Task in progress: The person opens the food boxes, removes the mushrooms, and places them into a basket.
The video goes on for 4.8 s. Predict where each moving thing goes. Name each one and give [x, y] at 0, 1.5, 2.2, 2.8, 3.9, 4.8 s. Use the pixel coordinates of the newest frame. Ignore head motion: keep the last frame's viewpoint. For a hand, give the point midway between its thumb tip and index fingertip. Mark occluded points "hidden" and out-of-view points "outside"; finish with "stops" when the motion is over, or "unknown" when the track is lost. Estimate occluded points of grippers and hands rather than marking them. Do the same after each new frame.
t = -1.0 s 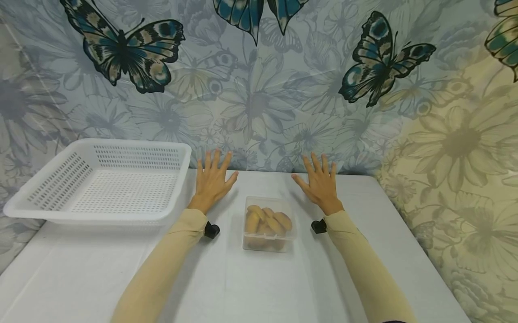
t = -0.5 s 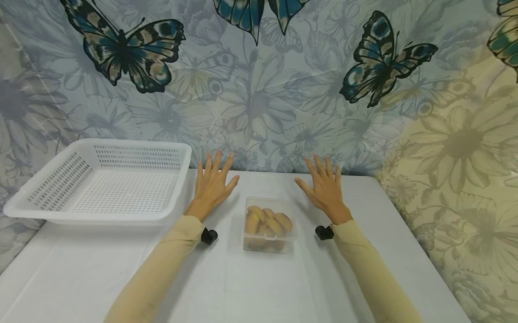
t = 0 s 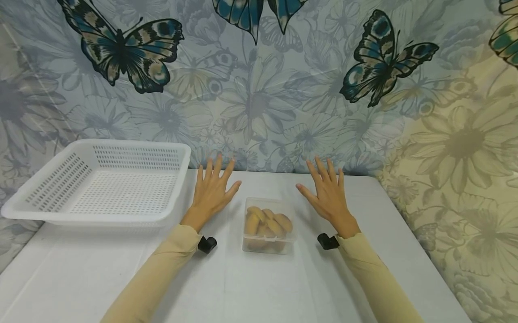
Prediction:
left hand: [244, 171] [252, 193] [267, 212] [274, 230] stops
right hand: [309, 174] [302, 200] [290, 216] [287, 222] stops

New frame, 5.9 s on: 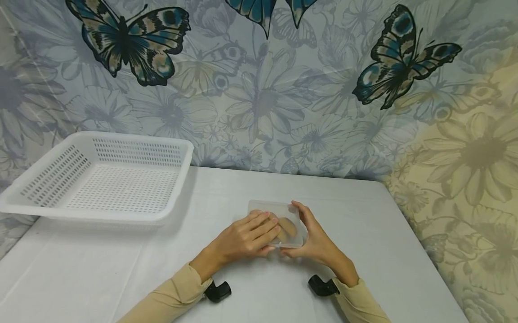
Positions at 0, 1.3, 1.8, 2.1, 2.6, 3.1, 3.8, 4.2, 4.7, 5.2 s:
clear hinged food box lid: [275, 223] [275, 224] [274, 223] [274, 224] [275, 222] [275, 217] [276, 207] [278, 200] [276, 186] [273, 182]
left hand: [284, 237] [282, 239] [282, 239] [282, 239] [281, 235] [274, 226] [265, 210] [259, 209] [261, 201] [260, 202]

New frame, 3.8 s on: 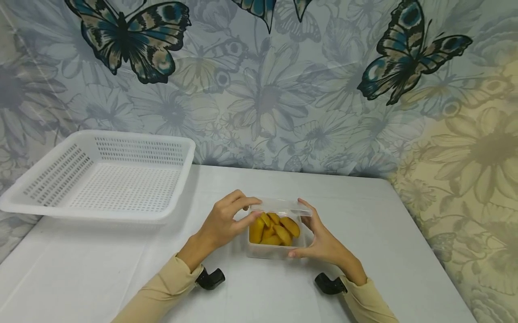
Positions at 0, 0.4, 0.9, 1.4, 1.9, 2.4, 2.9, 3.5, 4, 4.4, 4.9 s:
clear hinged food box lid: [279, 206] [281, 199] [279, 184] [276, 181] stops
yellow mushroom: [265, 220] [265, 220] [265, 220] [265, 220] [265, 220] [265, 220] [266, 223] [264, 223] [262, 225] [256, 223] [254, 224]
left hand: [268, 210] [262, 208] [264, 200] [263, 201] [265, 205] [271, 217] [273, 224] [271, 224] [274, 224] [267, 224] [264, 224]

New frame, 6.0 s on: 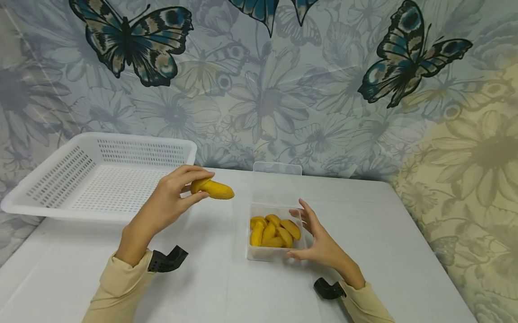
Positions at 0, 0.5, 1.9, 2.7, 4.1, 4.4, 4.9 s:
yellow mushroom: [212, 188] [203, 183] [154, 183] [156, 195] [156, 202] stops
left hand: [217, 187] [208, 182] [157, 183] [160, 193] [161, 195] [163, 190] [176, 184]

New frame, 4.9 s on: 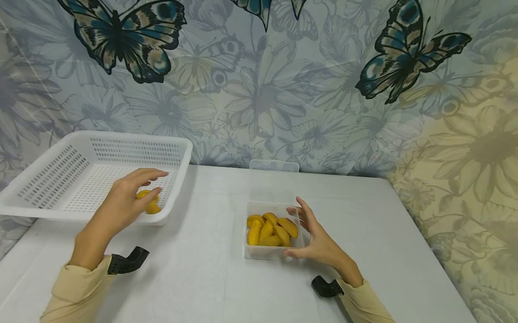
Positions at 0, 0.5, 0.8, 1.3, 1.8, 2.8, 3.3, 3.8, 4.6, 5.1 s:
yellow mushroom: [279, 236] [279, 236] [279, 236] [279, 236] [279, 236] [279, 236] [281, 236] [281, 235] [260, 208] [227, 194]
left hand: [170, 184] [189, 189] [203, 197] [235, 217] [259, 226] [290, 236] [292, 239] [292, 236] [269, 206] [235, 192]

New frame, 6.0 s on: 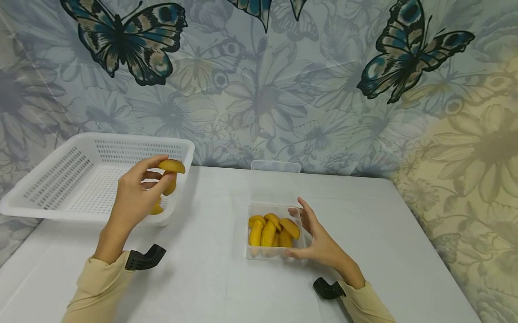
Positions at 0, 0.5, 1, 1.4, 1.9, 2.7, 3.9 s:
yellow mushroom: [170, 175] [159, 175] [163, 184] [162, 192] [164, 193] [164, 196] hidden
left hand: [176, 166] [165, 166] [170, 175] [173, 182] [174, 187] [171, 181] [204, 185]

